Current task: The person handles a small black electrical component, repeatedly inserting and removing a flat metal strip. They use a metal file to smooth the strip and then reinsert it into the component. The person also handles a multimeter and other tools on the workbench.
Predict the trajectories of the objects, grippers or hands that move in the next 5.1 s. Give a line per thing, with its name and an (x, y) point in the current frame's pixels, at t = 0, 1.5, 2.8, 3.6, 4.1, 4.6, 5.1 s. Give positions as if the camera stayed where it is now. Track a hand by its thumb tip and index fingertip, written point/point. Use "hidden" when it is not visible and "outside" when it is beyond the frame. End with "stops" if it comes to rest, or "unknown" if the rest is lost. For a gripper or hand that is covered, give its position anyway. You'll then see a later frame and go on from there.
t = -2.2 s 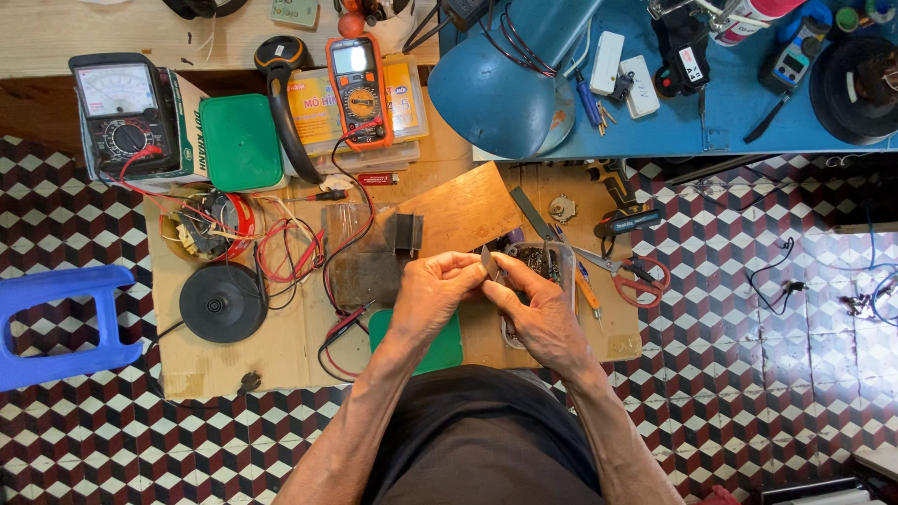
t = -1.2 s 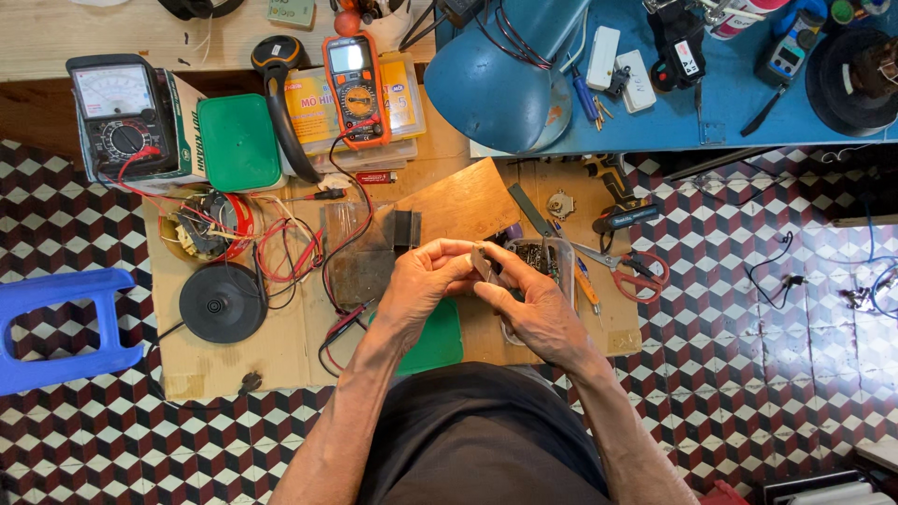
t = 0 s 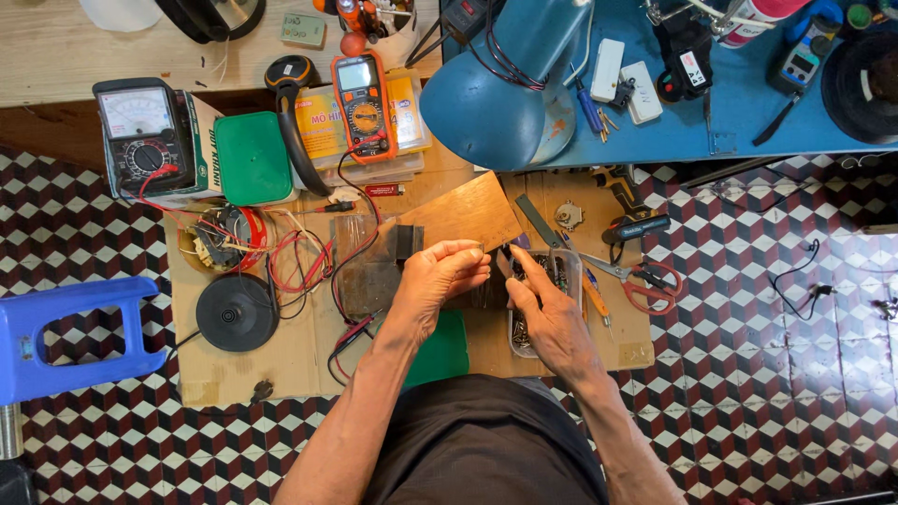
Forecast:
small flat metal strip: (485, 251) (406, 258) (376, 245) (339, 233) (268, 242) (241, 263) (285, 239)
left hand: (472, 250)/(478, 248) (401, 265)/(400, 258) (366, 251)/(379, 247) (327, 236)/(344, 241) (263, 245)/(268, 240) (235, 267)/(248, 264) (277, 247)/(281, 244)
right hand: (512, 286)/(517, 247) (602, 307)/(602, 306) (493, 250)/(491, 251) (442, 207)/(438, 209) (416, 153)/(422, 108) (468, 212)/(473, 187) (745, 256)/(698, 242)

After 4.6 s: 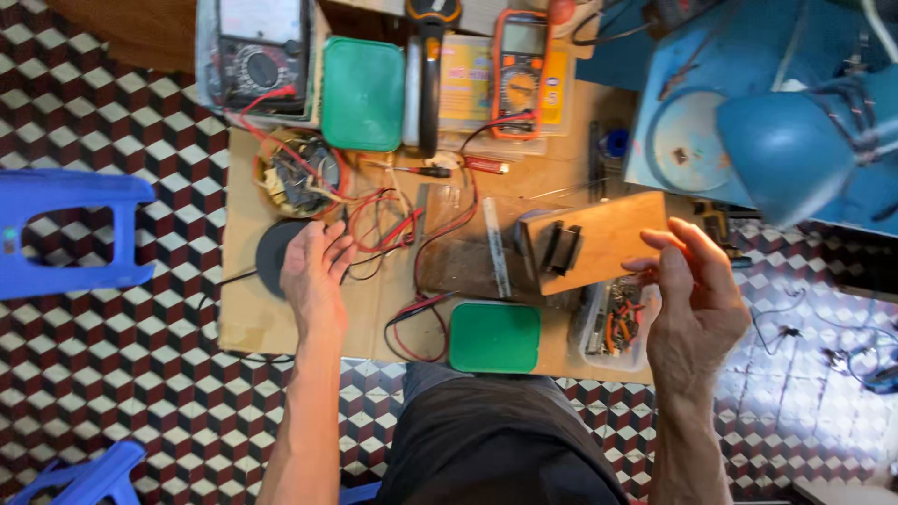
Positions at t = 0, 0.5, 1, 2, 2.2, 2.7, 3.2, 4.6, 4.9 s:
small flat metal strip: (317, 223) (400, 216) (543, 299) (641, 230) (637, 217) (596, 245) (511, 243) (599, 239) (602, 240)
long metal file: outside outside outside (891, 194) (874, 270) (676, 256) (691, 206) (651, 262) (648, 256)
left hand: (315, 228)/(320, 224) (395, 226)/(390, 220) (547, 313)/(537, 302) (640, 237)/(630, 228) (634, 227)/(624, 219) (593, 252)/(587, 248) (510, 253)/(500, 246) (595, 244)/(591, 244) (600, 245)/(593, 249)
right hand: (674, 255)/(677, 226) outside/(866, 327) outside (863, 190)/(852, 189) (809, 286)/(792, 263) (669, 288)/(655, 265) (681, 232)/(673, 223) (650, 281)/(650, 248) (646, 280)/(640, 245)

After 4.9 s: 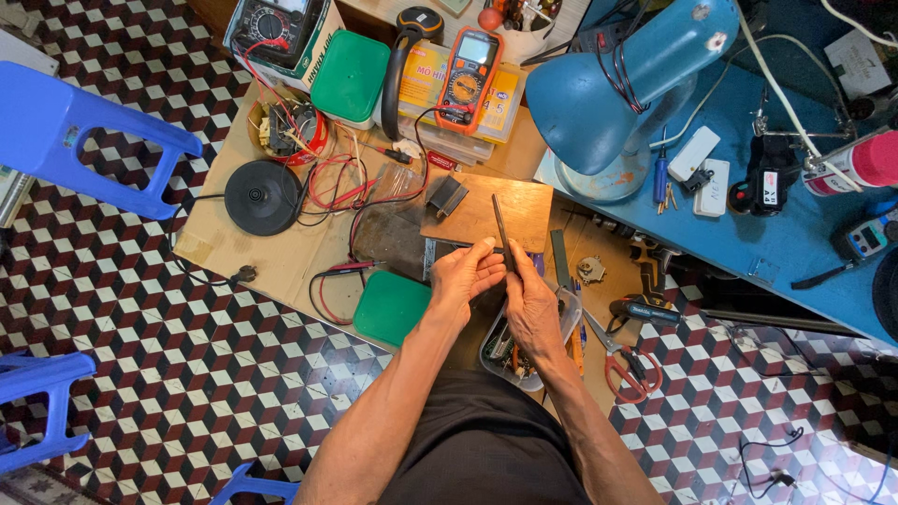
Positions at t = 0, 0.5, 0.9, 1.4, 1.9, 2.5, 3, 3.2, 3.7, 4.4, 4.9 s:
right hand: (511, 274)/(512, 241) (513, 281)/(510, 246) (508, 280)/(502, 245) (506, 289)/(502, 252) (503, 294)/(502, 254) (503, 288)/(501, 249) (503, 286)/(502, 248) (504, 292)/(503, 251) (514, 276)/(517, 240) (505, 289)/(503, 250) (506, 289)/(504, 250)

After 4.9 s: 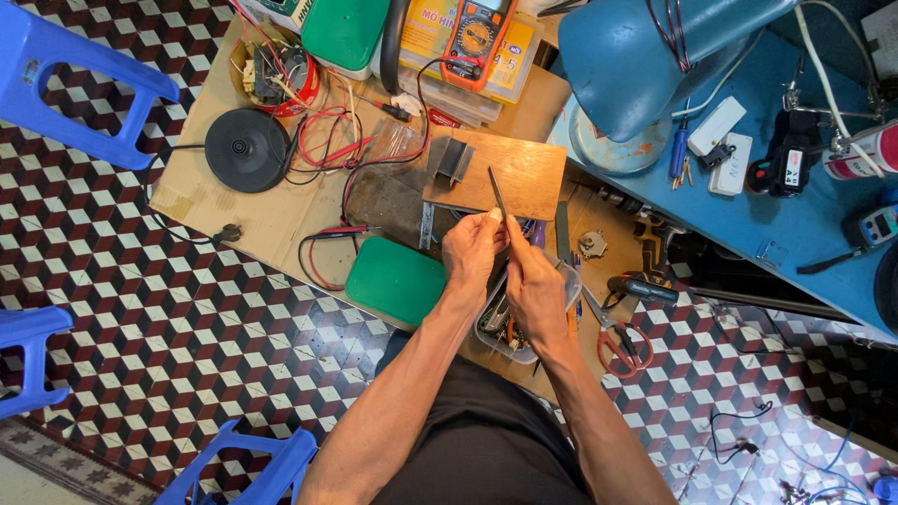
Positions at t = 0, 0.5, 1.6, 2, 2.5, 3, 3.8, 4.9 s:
small flat metal strip: (498, 212) (498, 212) hidden hidden hidden (635, 154) (518, 211) (500, 202)
long metal file: (500, 202) (497, 194) (511, 221) (620, 307) (629, 348) (640, 348) (572, 203) (522, 230)
left hand: (494, 212)/(502, 219) (495, 212)/(503, 221) (502, 221)/(494, 197) (632, 205)/(649, 171) (625, 184)/(647, 152) (617, 189)/(637, 177) (507, 211)/(506, 192) (495, 201)/(486, 217)
right hand: (512, 260)/(513, 219) (512, 248)/(511, 208) (518, 265)/(523, 238) (615, 335)/(597, 322) (624, 385)/(608, 375) (633, 385)/(616, 373) (545, 216)/(534, 221) (526, 254)/(527, 240)

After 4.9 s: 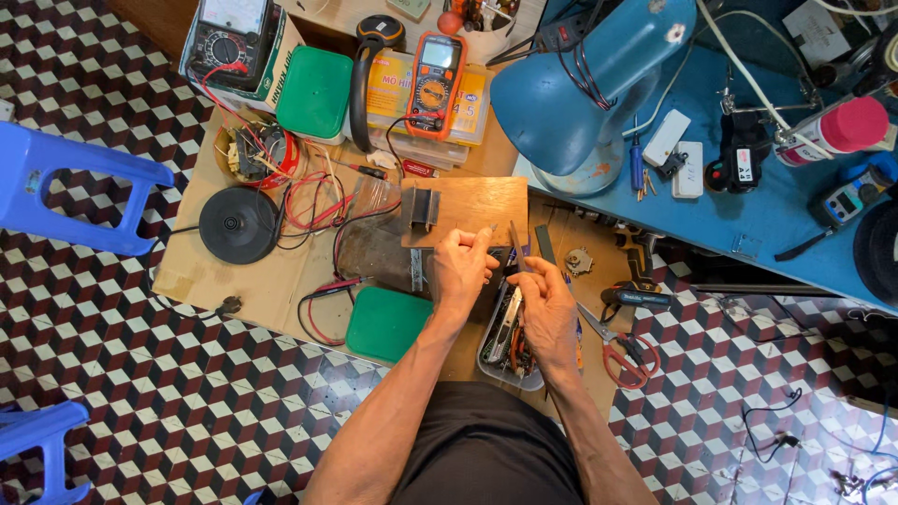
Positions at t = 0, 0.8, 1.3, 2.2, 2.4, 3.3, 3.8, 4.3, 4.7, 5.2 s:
long metal file: (518, 252) (498, 243) (497, 244) (491, 216) (491, 222) (491, 222) (510, 240) (498, 241) (502, 243) (499, 207)
left hand: (487, 229)/(482, 244) (482, 256)/(486, 223) (469, 256)/(487, 224) (467, 251)/(485, 223) (470, 252)/(485, 224) (476, 249)/(485, 221) stops
right hand: (525, 275)/(524, 261) (504, 276)/(505, 252) (499, 280)/(505, 244) (488, 266)/(499, 231) (487, 271)/(497, 236) (486, 261)/(497, 230) (507, 276)/(517, 252) (498, 275)/(506, 245) (498, 272)/(506, 242) (496, 253)/(504, 223)

